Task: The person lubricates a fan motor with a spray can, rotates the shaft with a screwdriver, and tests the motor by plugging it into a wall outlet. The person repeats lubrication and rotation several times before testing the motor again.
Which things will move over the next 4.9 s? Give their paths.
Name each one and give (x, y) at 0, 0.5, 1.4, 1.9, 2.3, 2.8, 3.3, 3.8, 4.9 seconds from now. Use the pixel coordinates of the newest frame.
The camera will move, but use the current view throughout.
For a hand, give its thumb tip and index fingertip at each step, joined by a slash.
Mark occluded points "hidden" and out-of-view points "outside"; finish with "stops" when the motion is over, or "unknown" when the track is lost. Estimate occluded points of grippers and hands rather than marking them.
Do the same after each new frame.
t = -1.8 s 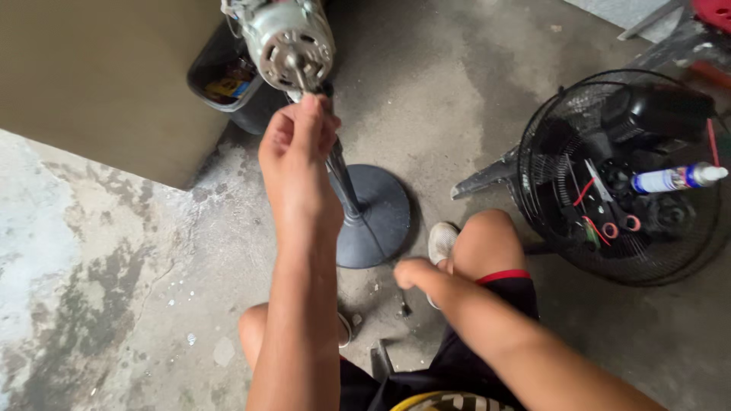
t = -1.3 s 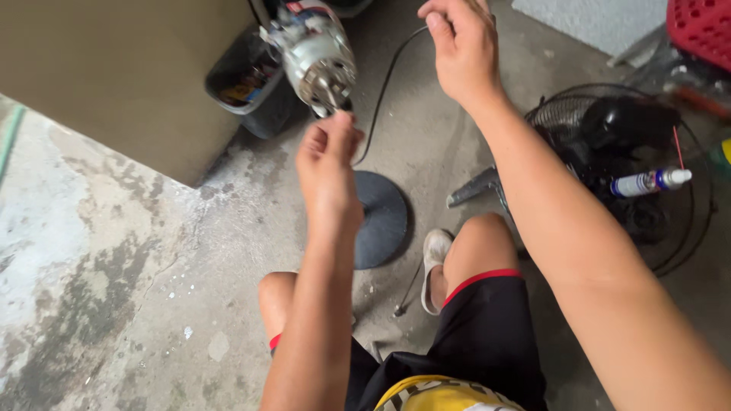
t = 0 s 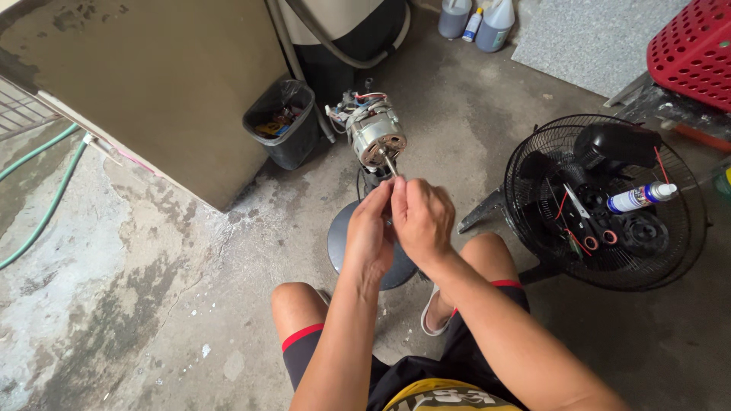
pedestal fan with exposed silver motor: (375, 132) (379, 131) (384, 137) (392, 133) (394, 134) (392, 135) (395, 137) (392, 141) (400, 112)
left hand: (383, 184)/(396, 180) (399, 175)/(409, 181) (403, 186)/(425, 179) (414, 177)/(407, 192) (380, 190)/(382, 202) (412, 187)/(436, 188) (415, 187)/(423, 197) (431, 198)/(422, 203) (394, 139)/(412, 95)
right hand: (395, 181)/(405, 196) (431, 190)/(433, 200) (425, 183)/(413, 203) (412, 206)/(431, 198) (418, 189)/(427, 201) (440, 188)/(416, 224) (444, 187)/(449, 192) (419, 170)/(423, 183) (436, 155)/(444, 158)

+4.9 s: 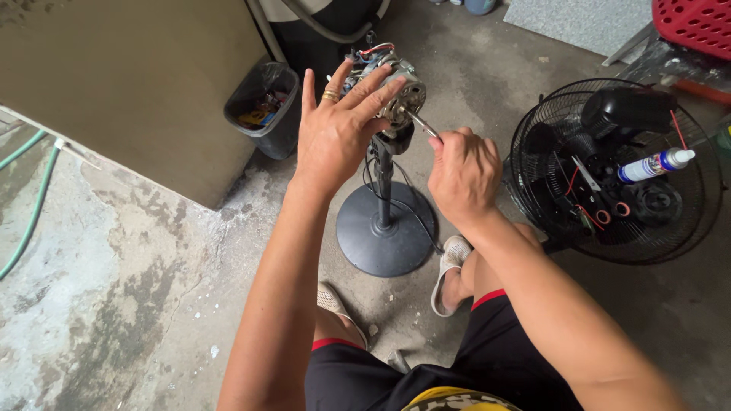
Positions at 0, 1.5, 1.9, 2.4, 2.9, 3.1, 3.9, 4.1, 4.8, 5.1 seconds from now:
pedestal fan with exposed silver motor: (391, 94) (395, 97) (387, 97) (377, 105) (381, 97) (383, 97) (362, 83) (366, 87) (366, 86) (358, 94)
left hand: (386, 124)/(402, 74) (380, 129)/(399, 95) (374, 131)/(388, 97) (372, 155)/(331, 113) (384, 151)/(370, 124) (374, 143)/(361, 107) (395, 139)/(377, 148) (385, 147)/(380, 165) (400, 134)/(380, 156) (392, 137)/(402, 152)
right hand: (433, 138)/(443, 139) (424, 148)/(416, 170) (420, 148)/(399, 172) (405, 158)/(404, 177) (399, 157)/(405, 172) (400, 148)/(388, 169) (415, 129)/(420, 118) (380, 154)/(375, 122) (415, 150)/(411, 158) (417, 142)/(401, 159)

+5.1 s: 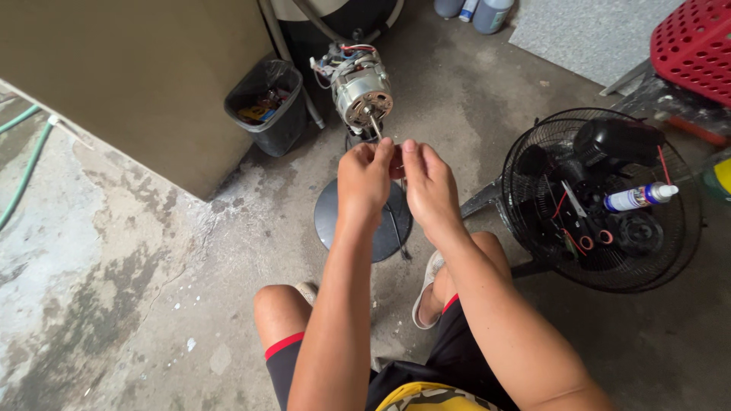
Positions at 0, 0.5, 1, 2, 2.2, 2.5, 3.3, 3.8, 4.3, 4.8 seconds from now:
pedestal fan with exposed silver motor: (360, 90) (381, 80) (388, 86) (375, 91) (375, 84) (367, 79) (375, 82) (382, 83) stops
green-handled screwdriver: (568, 242) (568, 242) (551, 216) (493, 121) (464, 98) (454, 70) (459, 77) (465, 126) (460, 126) (472, 128)
left hand: (387, 136)/(395, 152) (406, 129)/(389, 146) (406, 138)/(388, 157) (393, 141)/(416, 146) (400, 137)/(415, 144) (404, 128)/(404, 148) (405, 133)/(403, 151) (397, 142)/(413, 145) (400, 134)/(406, 153) (406, 136)/(417, 143)
right hand: (410, 144)/(393, 159) (528, 190)/(527, 190) (582, 228)/(587, 230) (515, 132)/(500, 120) (489, 104)/(463, 99) (509, 72)/(465, 75) (508, 75)/(465, 76) (470, 136)/(464, 125) (469, 130)/(462, 122) (482, 133)/(477, 122)

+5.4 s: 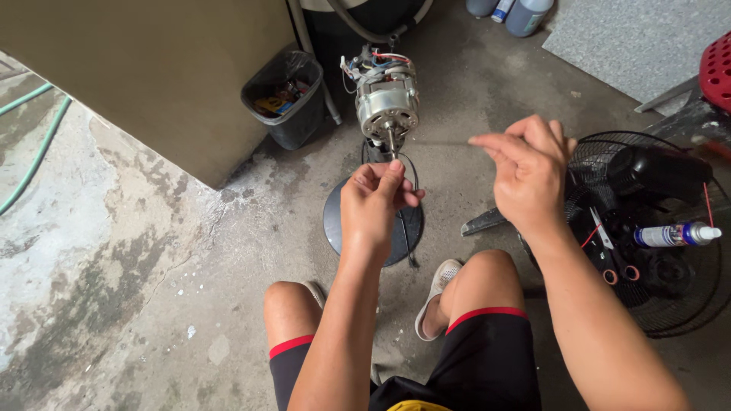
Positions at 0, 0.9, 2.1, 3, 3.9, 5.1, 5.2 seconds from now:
pedestal fan with exposed silver motor: (386, 105) (377, 105) (372, 109) (365, 106) (376, 106) (357, 105) (347, 106)
green-handled screwdriver: (474, 144) (482, 138) (473, 134) (481, 146) (476, 133) (526, 164) (576, 189)
left hand: (396, 162)/(400, 173) (399, 162)/(398, 173) (403, 154)/(395, 175) (399, 153)/(395, 166) (390, 163)/(403, 159) (377, 157)/(384, 165) (366, 157)/(371, 167)
right hand: (485, 148)/(474, 143) (508, 155)/(483, 147) (505, 148)/(475, 143) (496, 159)/(483, 155) (509, 147)/(477, 137) (537, 183)/(530, 174) (587, 214)/(590, 200)

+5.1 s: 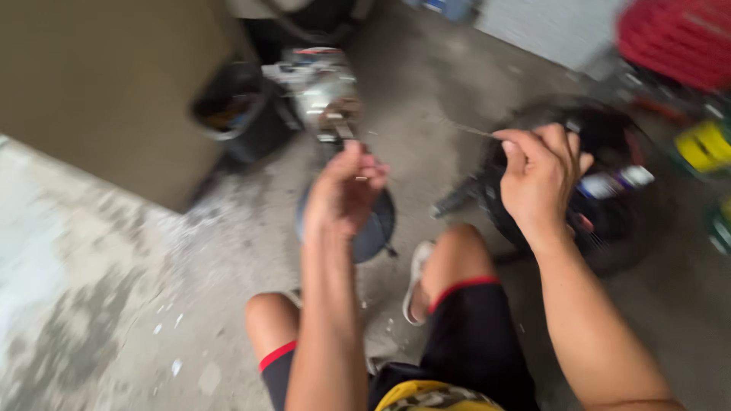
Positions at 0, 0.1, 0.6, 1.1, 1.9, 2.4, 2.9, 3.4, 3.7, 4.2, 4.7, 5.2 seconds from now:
pedestal fan with exposed silver motor: (326, 97) (314, 99) (346, 79) (320, 98) (315, 87) (317, 84) (321, 86) (322, 86) (323, 88) (324, 90) (313, 101) (332, 100)
green-handled screwdriver: (496, 135) (545, 155) (536, 226) stops
blue and white spray can with red straw: (614, 183) (614, 183) (643, 181) outside (251, 261) (213, 277) (226, 273) (230, 279) (237, 273) (263, 263) (567, 210) (599, 201)
left hand: (352, 147)/(360, 154) (342, 148)/(348, 157) (352, 134)/(366, 143) (343, 145)/(344, 156) (353, 141)/(355, 153) (357, 138)/(357, 154) stops
right hand: (509, 152)/(501, 143) (558, 176)/(559, 163) (591, 192)/(636, 193) (578, 171)/(614, 133) (359, 164)/(361, 125) (355, 158)/(358, 117) (357, 158)/(362, 118) (360, 160)/(364, 120) (358, 160)/(365, 120) (362, 160)/(372, 116) (559, 185)/(603, 170) (568, 198)/(596, 186)

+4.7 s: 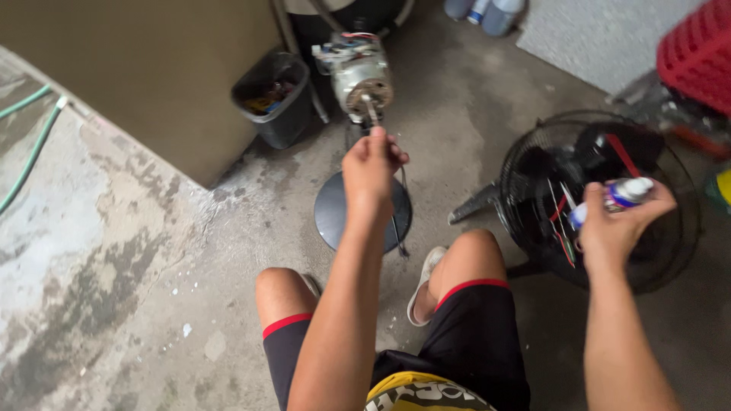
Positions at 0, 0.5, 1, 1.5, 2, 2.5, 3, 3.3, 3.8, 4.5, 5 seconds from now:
pedestal fan with exposed silver motor: (361, 80) (380, 79) (369, 79) (365, 80) (349, 84) (369, 96) stops
blue and white spray can with red straw: (610, 201) (629, 212) (629, 198) (584, 172) (564, 178) stops
left hand: (377, 127)/(395, 142) (405, 132)/(374, 143) (374, 125)/(365, 148) (370, 127)/(377, 148) (327, 160)/(310, 130) (382, 150)/(349, 103) (391, 147)/(341, 119) stops
right hand: (593, 195)/(643, 183) (599, 214)/(630, 204) (605, 207)/(626, 188) (565, 179)/(586, 161) (572, 162)/(577, 163) (383, 140)/(394, 139) (421, 132)/(421, 147) (412, 133)/(423, 132) (417, 128)/(425, 129) (424, 116)/(425, 127) (413, 129)/(423, 137)

